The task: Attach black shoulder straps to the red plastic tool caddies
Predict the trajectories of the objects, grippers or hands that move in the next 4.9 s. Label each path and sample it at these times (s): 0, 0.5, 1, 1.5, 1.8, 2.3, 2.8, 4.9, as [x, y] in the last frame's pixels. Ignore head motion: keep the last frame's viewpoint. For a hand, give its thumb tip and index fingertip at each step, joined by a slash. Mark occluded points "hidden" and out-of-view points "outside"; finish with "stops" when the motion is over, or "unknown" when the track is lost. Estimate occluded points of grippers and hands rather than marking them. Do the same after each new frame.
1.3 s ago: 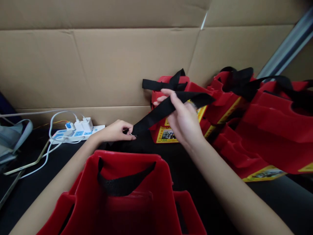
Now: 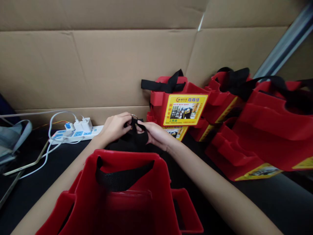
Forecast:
black shoulder strap with metal rings: [137, 131] [141, 130] [142, 134] [139, 130] [141, 134] [143, 120] [139, 115] [133, 131]
left hand: [129, 124]/[132, 124] [133, 126]/[138, 126] [135, 130]/[136, 133] [133, 127]/[129, 128] [132, 131]/[133, 134] [139, 128]/[134, 128] [141, 126]/[133, 125] [127, 136]/[118, 133]
right hand: [136, 120]/[140, 129] [138, 119]/[139, 127] [140, 124]/[140, 122] [138, 123]/[140, 124] [138, 126]/[137, 124] [138, 124]/[142, 120] [140, 121]/[142, 123] [141, 118]/[138, 115]

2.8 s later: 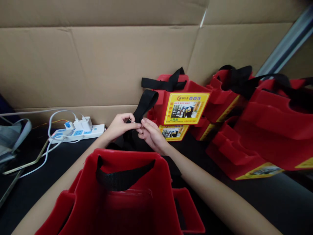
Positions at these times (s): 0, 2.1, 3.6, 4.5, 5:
black shoulder strap with metal rings: [139, 114] [133, 130] [134, 129] [127, 126] [135, 130]
left hand: [141, 125]/[133, 124] [127, 135]/[118, 132] [133, 128]/[134, 128] [99, 117]/[97, 117] [135, 131]/[130, 129]
right hand: [141, 120]/[142, 122] [142, 117]/[139, 114] [134, 130]/[134, 124] [137, 132]/[136, 125] [135, 132]/[131, 125]

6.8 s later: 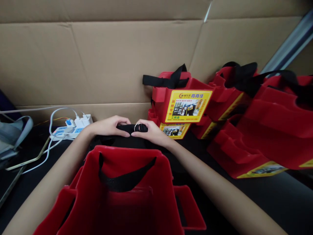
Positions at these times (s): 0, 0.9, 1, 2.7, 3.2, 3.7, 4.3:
red plastic tool caddy: [127, 194] [127, 194] [127, 194] [127, 194] [139, 189] [125, 200] [126, 198]
black shoulder strap with metal rings: [133, 129] [132, 124] [127, 112] [151, 180] [135, 158] [124, 172] [128, 173]
left hand: [131, 133]/[131, 129] [130, 123]/[127, 123] [124, 112]/[121, 113] [136, 201]/[145, 209] [128, 219]/[144, 221] [100, 157]/[120, 138] [118, 185]/[122, 189]
right hand: [132, 133]/[137, 130] [136, 131]/[135, 126] [138, 126]/[136, 123] [134, 126]/[134, 130] [151, 133]/[134, 139] [143, 194]/[133, 179] [143, 162]/[139, 168]

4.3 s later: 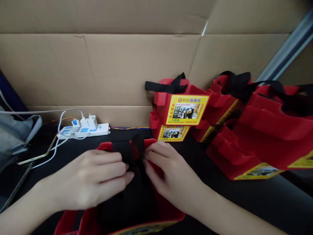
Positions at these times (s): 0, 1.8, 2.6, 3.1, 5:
red plastic tool caddy: [130, 193] [146, 180] [188, 150] [190, 146] [190, 146]
black shoulder strap with metal rings: [131, 171] [186, 133] stops
right hand: [146, 158]/[143, 164] [184, 206]/[162, 196] [214, 166]/[205, 151] [136, 179]/[135, 158] unknown

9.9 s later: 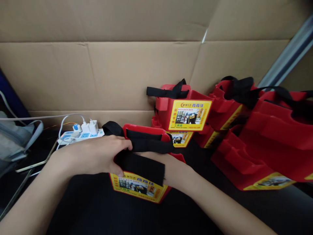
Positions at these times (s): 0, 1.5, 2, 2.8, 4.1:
black shoulder strap with metal rings: [138, 163] [145, 130] [143, 133] [144, 134] [144, 139]
left hand: [123, 169]/[131, 155] [141, 131]/[145, 132] [145, 136]/[148, 139] [134, 135]/[135, 141] [136, 134]/[136, 138]
right hand: [140, 166]/[131, 162] [148, 133]/[148, 128] [150, 135]/[149, 136] [153, 133]/[149, 129] [152, 153]/[160, 157]

